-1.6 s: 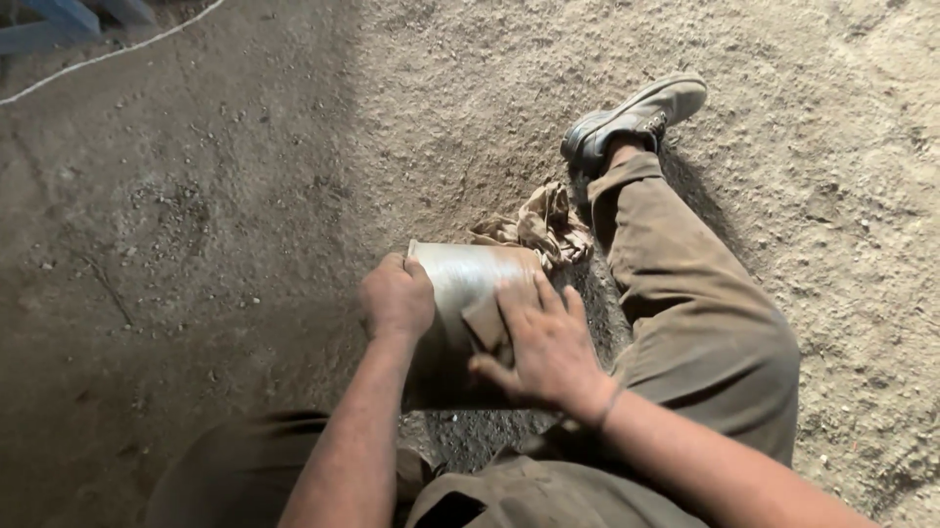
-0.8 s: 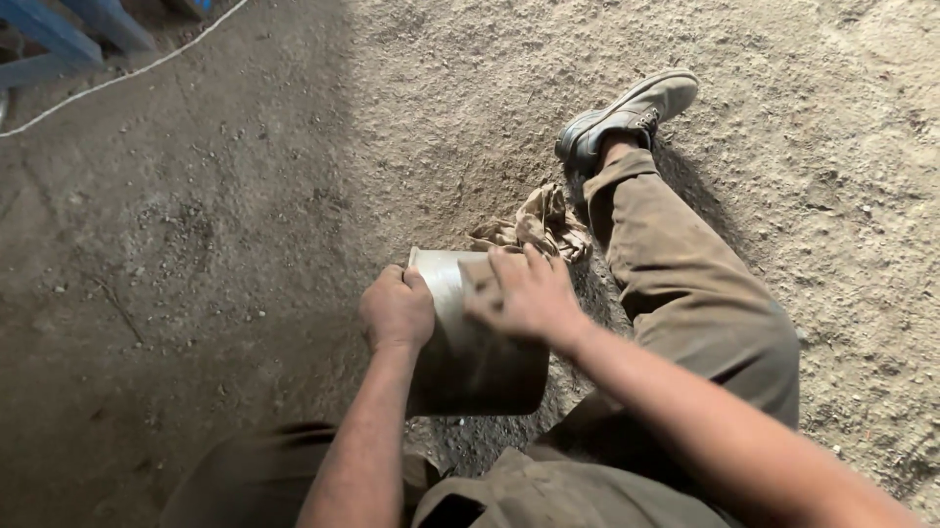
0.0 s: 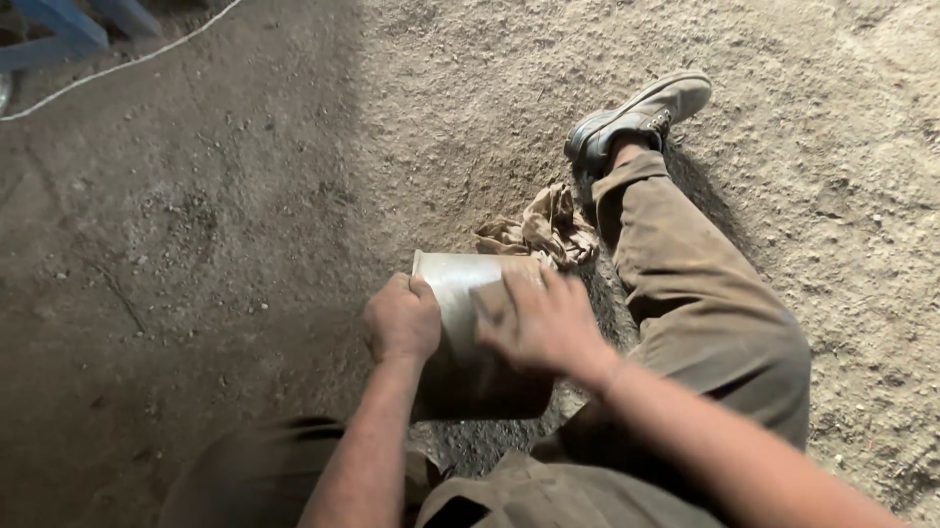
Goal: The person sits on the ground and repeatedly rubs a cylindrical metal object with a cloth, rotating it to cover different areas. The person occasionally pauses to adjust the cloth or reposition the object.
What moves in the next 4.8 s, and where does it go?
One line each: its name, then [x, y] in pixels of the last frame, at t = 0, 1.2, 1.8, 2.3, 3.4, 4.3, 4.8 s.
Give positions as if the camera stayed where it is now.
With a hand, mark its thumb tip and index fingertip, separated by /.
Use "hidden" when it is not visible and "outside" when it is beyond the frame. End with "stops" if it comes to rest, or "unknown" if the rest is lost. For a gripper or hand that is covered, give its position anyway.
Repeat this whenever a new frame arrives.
brown sandpaper piece: [495, 305] [494, 265] [483, 289] [495, 281] [497, 247] [417, 223] [438, 229]
crumpled beige rag: [545, 229] [545, 229] [545, 229] [545, 229] [545, 229] [555, 212] [495, 194]
left hand: [419, 277]/[417, 289] [413, 277]/[412, 291] [406, 268]/[406, 280] [410, 262]/[407, 273] [471, 254]/[451, 235] [407, 220]/[413, 235] [431, 231]/[421, 243]
right hand: [483, 330]/[513, 272] [475, 287]/[499, 238] [470, 319]/[497, 252] [482, 304]/[506, 250] [515, 228]/[501, 257] [574, 252]/[567, 250] [483, 259]/[490, 251]

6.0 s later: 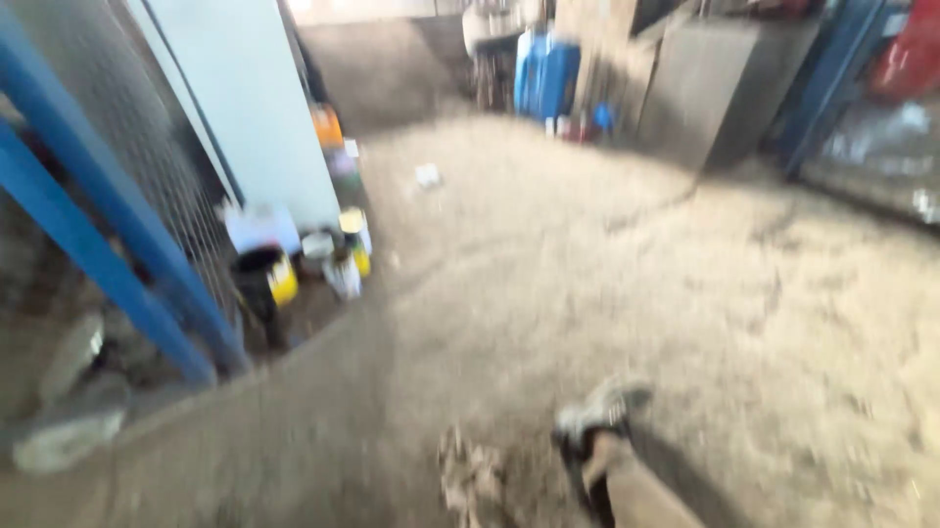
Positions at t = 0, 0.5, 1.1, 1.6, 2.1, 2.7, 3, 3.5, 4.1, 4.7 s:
brown sandpaper piece: hidden hidden hidden [430, 502] [431, 522] [475, 524] [471, 513] [463, 511] [452, 510] [481, 527]
crumpled beige rag: [473, 481] [476, 475] [482, 465] [735, 500] outside outside outside outside [550, 517] [619, 499]
right hand: [547, 459]/[561, 444] [541, 323]/[549, 308] [591, 338]/[589, 324] [835, 500]/[826, 481] outside outside outside outside [537, 444]/[533, 419] [608, 428]/[604, 412]

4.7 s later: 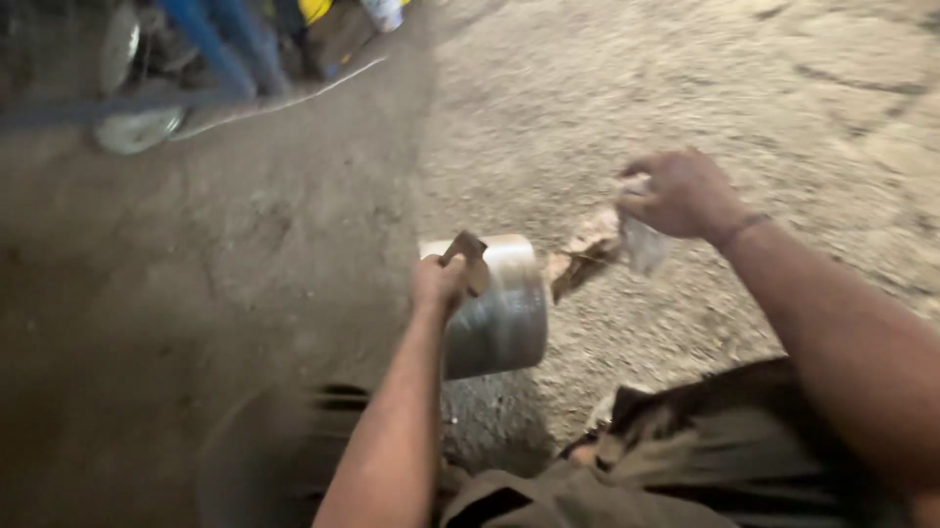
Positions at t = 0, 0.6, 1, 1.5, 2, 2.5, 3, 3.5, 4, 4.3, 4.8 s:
metal cylinder: [489, 308] [486, 303] [477, 298] [485, 303] [501, 330] [502, 333] [505, 323] [514, 328] [509, 331] [506, 331] [527, 332]
brown sandpaper piece: [468, 263] [489, 252] [473, 243] [485, 260] [474, 262] [510, 257] [577, 270] [550, 299] [557, 289] [554, 288] [596, 293]
crumpled beige rag: [608, 243] [685, 255] [643, 280] [656, 278] [659, 282] [654, 336] stops
left hand: [457, 240]/[445, 252] [482, 246]/[469, 260] [459, 240]/[456, 251] [476, 255]/[477, 270] [466, 255]/[467, 263] [504, 250]/[495, 253] [492, 246]/[477, 247] [487, 258]/[470, 246] [491, 264]/[468, 261] [477, 269]/[484, 278] [509, 275]/[524, 287]
right hand: [622, 188]/[623, 175] [655, 197]/[654, 181] [630, 253]/[630, 240] [666, 273]/[671, 261] [668, 307]/[685, 294] [519, 259]/[539, 247] [583, 277]/[584, 275] [539, 323]/[553, 286] [538, 310]/[556, 283] [542, 308]/[560, 280] [585, 301]/[597, 277]

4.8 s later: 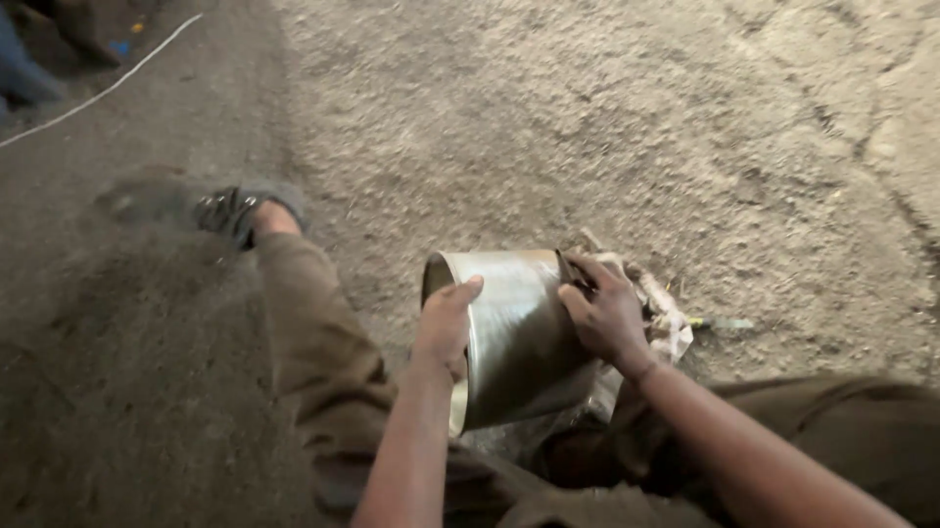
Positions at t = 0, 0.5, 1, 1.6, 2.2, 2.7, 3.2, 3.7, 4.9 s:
metal cylinder: [510, 337] [514, 319] [518, 307] [512, 316] [512, 313] [507, 301] [511, 298] [510, 301] [516, 306]
brown sandpaper piece: [573, 274] [562, 262] [564, 305] [553, 311] [546, 326] [535, 305] [553, 293] [555, 266] [558, 324]
left hand: [471, 277]/[490, 283] [458, 252]/[455, 260] [465, 239]/[454, 229] [462, 256]/[447, 249] [465, 244]/[454, 235] [464, 226]/[457, 230] [464, 228]/[459, 236] stops
right hand: [565, 289]/[568, 254] [552, 264]/[555, 254] [541, 332]/[561, 287] [518, 379]/[541, 299] [514, 409]/[529, 325] [507, 328]/[531, 295] [535, 319]/[544, 273] [511, 305]/[541, 251] [517, 373]/[545, 295]

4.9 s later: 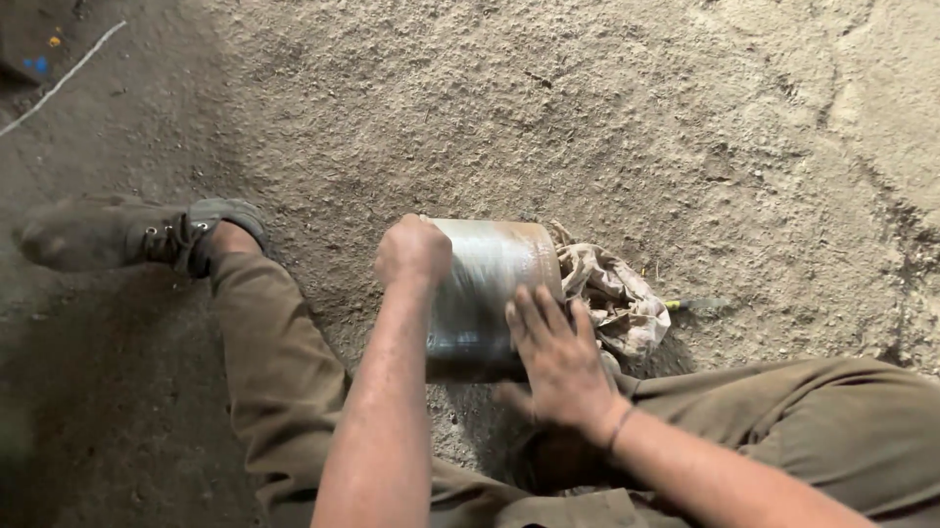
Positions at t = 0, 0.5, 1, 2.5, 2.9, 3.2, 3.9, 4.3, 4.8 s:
brown sandpaper piece: [529, 317] [529, 314] [531, 316] [535, 276] [531, 248] [544, 298] [528, 271] [519, 269] [514, 259]
right hand: [490, 371]/[514, 288] [496, 374]/[516, 288] [494, 368]/[515, 285] [498, 323]/[526, 249] [501, 275]/[523, 223] [516, 356]/[533, 273] [502, 311]/[523, 243] [495, 301]/[522, 235] [491, 289]/[523, 226]

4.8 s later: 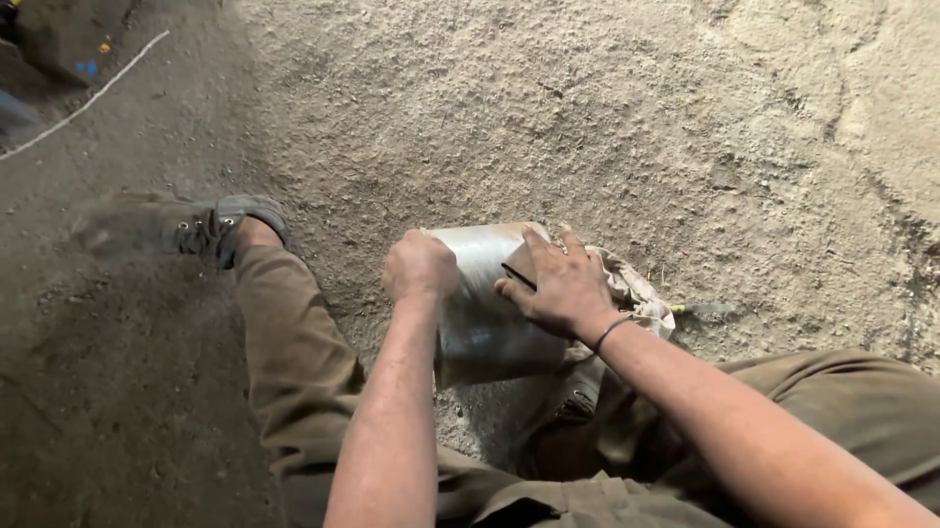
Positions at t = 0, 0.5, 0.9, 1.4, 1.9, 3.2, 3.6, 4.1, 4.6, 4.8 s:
brown sandpaper piece: [524, 264] [526, 267] [526, 264] [526, 262] [523, 270] [531, 309] [526, 329] [529, 327] [540, 317] [545, 276]
right hand: [502, 293]/[533, 233] [503, 299]/[536, 238] [503, 287]/[538, 231] [503, 289]/[534, 231] [504, 297]/[534, 237] [517, 336]/[543, 270] [513, 352]/[534, 280] [514, 357]/[536, 285] [529, 333]/[540, 275] [531, 290]/[540, 255]

